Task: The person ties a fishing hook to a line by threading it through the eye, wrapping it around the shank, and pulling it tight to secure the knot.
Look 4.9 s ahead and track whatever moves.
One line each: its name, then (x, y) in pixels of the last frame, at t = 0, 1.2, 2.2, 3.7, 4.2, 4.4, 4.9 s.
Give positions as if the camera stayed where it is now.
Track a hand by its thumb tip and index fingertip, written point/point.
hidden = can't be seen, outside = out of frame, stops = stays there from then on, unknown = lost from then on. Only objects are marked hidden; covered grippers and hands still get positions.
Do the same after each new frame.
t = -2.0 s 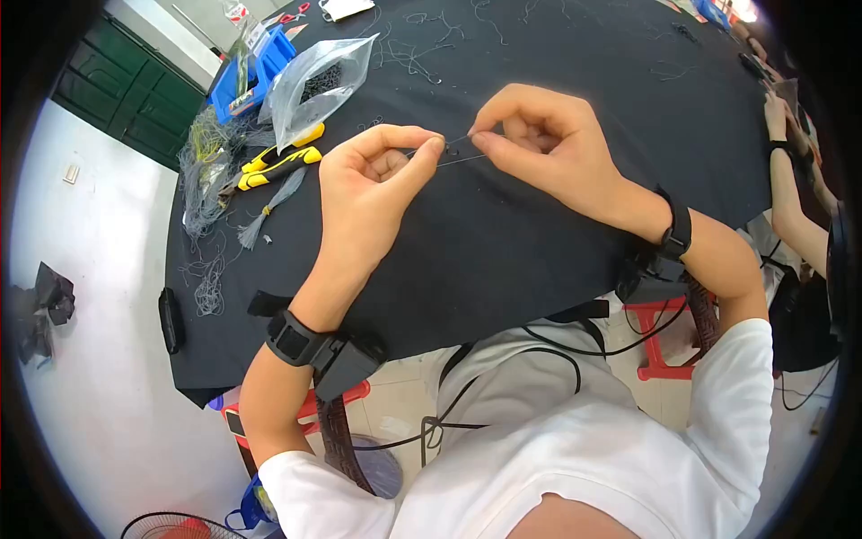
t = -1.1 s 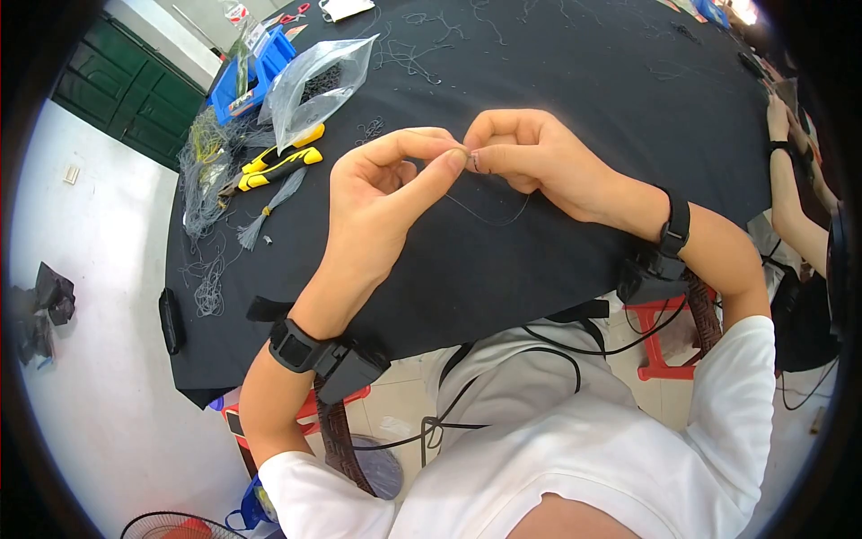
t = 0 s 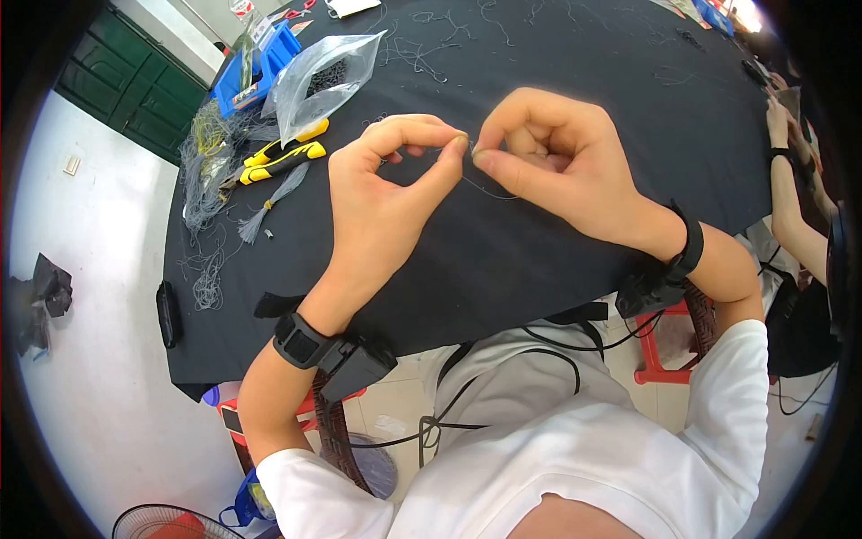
fishing hook with grey line: (471, 159) (469, 153) (502, 177) (482, 154) (505, 169) (502, 167) (471, 146)
left hand: (455, 152)/(455, 143) (450, 146)/(451, 133) (486, 180)/(487, 169) (474, 165)/(473, 157) (488, 177)/(489, 163) (483, 176)/(486, 156) (454, 145)/(458, 130)
right hand: (488, 163)/(492, 158) (476, 170)/(486, 175) (496, 131)/(499, 131) (500, 156)/(493, 143) (495, 126)/(506, 129) (488, 140)/(495, 146) (474, 173)/(486, 175)

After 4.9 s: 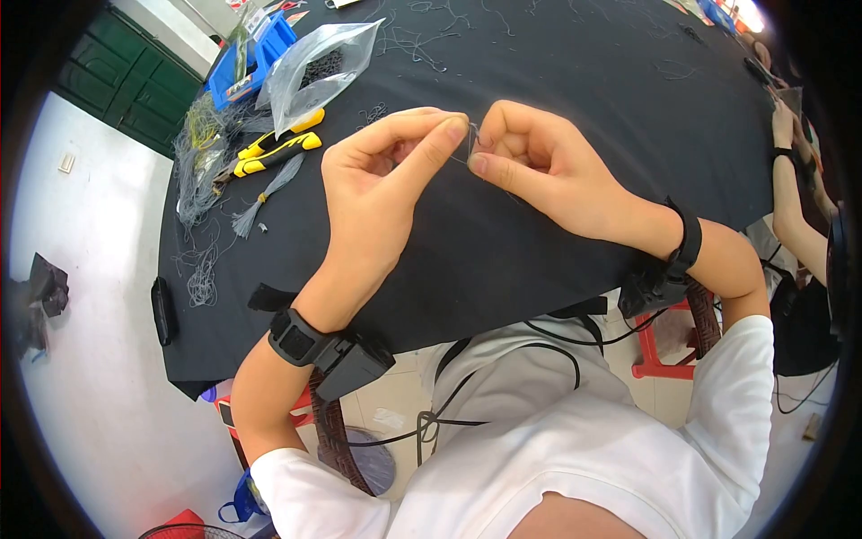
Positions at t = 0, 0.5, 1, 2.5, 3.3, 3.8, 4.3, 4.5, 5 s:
fishing hook with grey line: (473, 136) (478, 143) (505, 154) (503, 155) (471, 144) (484, 143) (501, 150) (497, 151) (469, 138)
left hand: (455, 135)/(459, 120) (468, 146)/(470, 134) (485, 162)/(487, 148) (481, 159)/(487, 143) (459, 136)/(459, 124) (470, 143)/(471, 133) (484, 154)/(486, 144) (481, 153)/(483, 143) (445, 128)/(457, 120)
right hand: (476, 165)/(488, 167) (497, 163)/(502, 154) (497, 116)/(503, 114) (501, 119)/(514, 120) (489, 181)/(497, 175) (505, 140)/(506, 131) (501, 107)/(503, 105) (490, 135)/(493, 137) (470, 190)/(466, 196)

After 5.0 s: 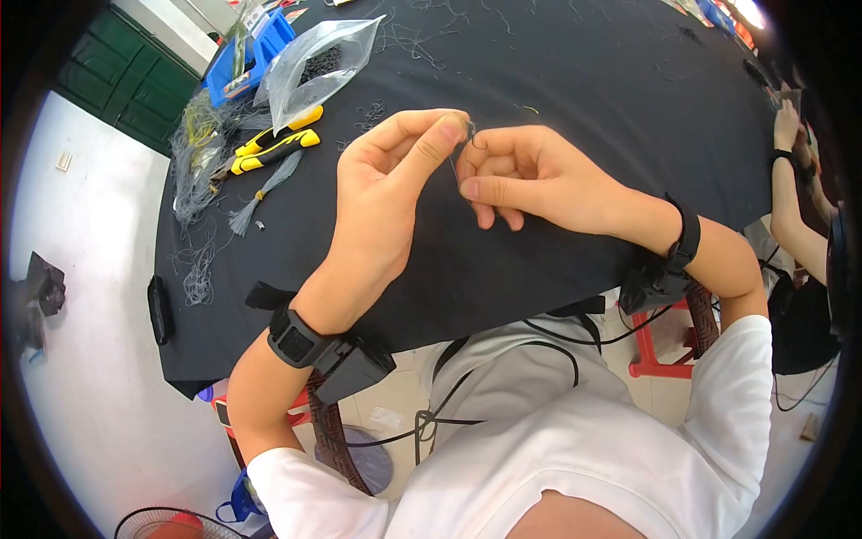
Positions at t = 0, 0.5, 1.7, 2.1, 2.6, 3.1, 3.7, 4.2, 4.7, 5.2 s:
fishing hook with grey line: (471, 136) (471, 135) (464, 130) (464, 138) (428, 120) (404, 113) (426, 116) (446, 119) (481, 130) (485, 135)
left hand: (447, 126)/(460, 117) (438, 121)/(458, 114) (441, 114)/(449, 108) (443, 133)/(440, 119) (347, 90)/(331, 86) (249, 89)/(236, 91) (217, 101)/(208, 104) (406, 98)/(414, 87) (465, 143)/(471, 115) (466, 155)/(465, 134)
right hand: (471, 189)/(468, 195) (467, 209)/(466, 212) (473, 158)/(459, 164) (479, 150)/(469, 175) (481, 155)/(479, 174) (499, 145)/(507, 172) (519, 108)/(503, 129) (506, 90)/(478, 108) (504, 127)/(484, 140) (506, 134)/(487, 139)

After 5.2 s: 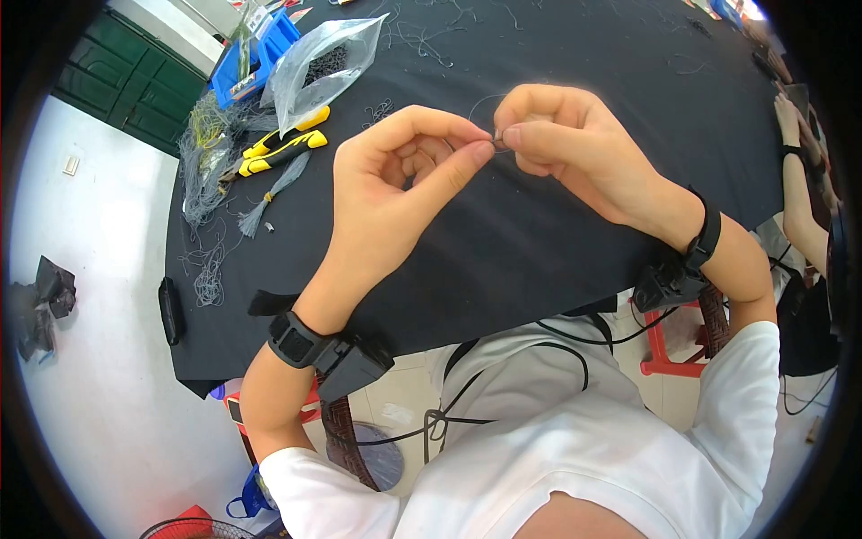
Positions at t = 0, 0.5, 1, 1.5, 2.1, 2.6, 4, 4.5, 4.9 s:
fishing hook with grey line: (493, 136) (504, 53) hidden hidden hidden hidden hidden hidden hidden
fishing hook with grey line: (686, 65) hidden hidden hidden hidden hidden (453, 137) (458, 148) (461, 151)
left hand: (474, 156)/(472, 135) (406, 101)/(409, 95) (484, 155)/(496, 164) (452, 138)/(461, 145) (472, 149)/(485, 159) (474, 152)/(483, 165) (450, 138)/(457, 110) (453, 148)/(459, 150) (453, 154)/(459, 155)
right hand: (515, 135)/(495, 140) (572, 48)/(572, 57) outside outside (685, 53)/(678, 50) (666, 52)/(674, 50) (475, 131)/(457, 138) (479, 136)/(464, 142) (480, 138)/(467, 139)

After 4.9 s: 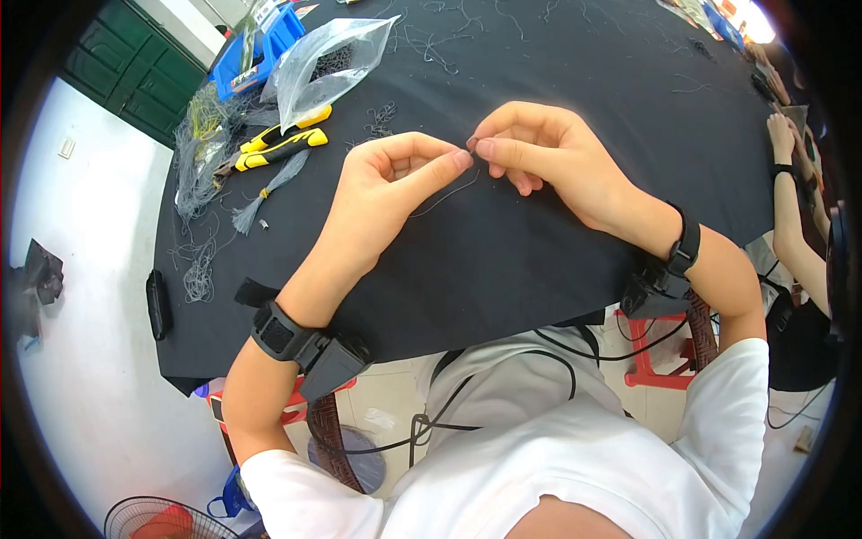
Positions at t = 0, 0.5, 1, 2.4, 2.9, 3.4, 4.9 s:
fishing hook with grey line: (473, 159) (475, 161) (476, 167) (431, 201) (437, 209) (433, 212) (477, 160)
left hand: (460, 161)/(465, 163) (457, 159)/(462, 159) (458, 160)/(465, 154) (191, 118)/(180, 128) (359, 148)/(350, 135) (355, 144)/(352, 134) (457, 163)/(461, 152)
right hand: (489, 148)/(474, 147) (496, 131)/(484, 151) (492, 154)/(484, 160) (505, 161)/(504, 177) (503, 174)/(496, 181) (500, 172)/(495, 182) (494, 161)/(479, 158)

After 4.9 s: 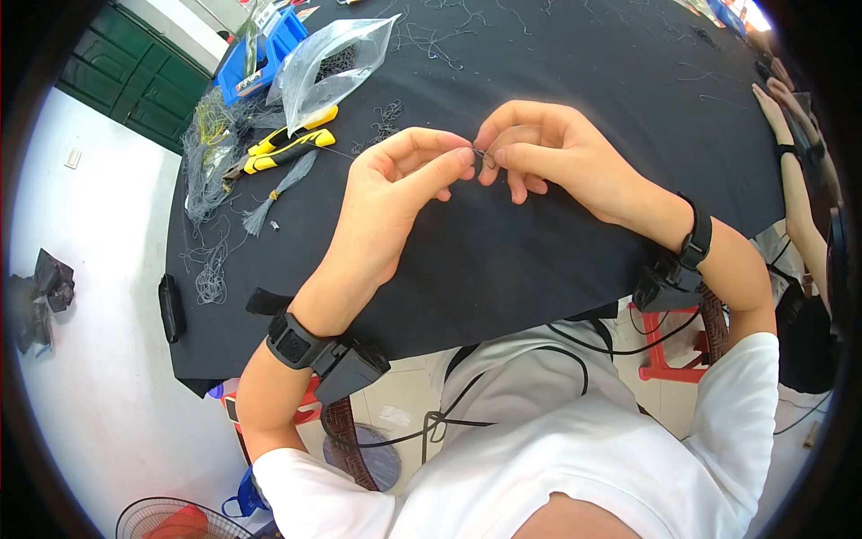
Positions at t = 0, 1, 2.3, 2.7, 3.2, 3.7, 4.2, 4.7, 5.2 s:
left hand: (462, 158)/(466, 147) (458, 144)/(471, 171) (467, 159)/(477, 156) (469, 158)/(473, 156) (467, 155)/(472, 150) stops
right hand: (499, 155)/(484, 153) (498, 164)/(489, 166) (496, 168)/(487, 172) (500, 164)/(494, 166) stops

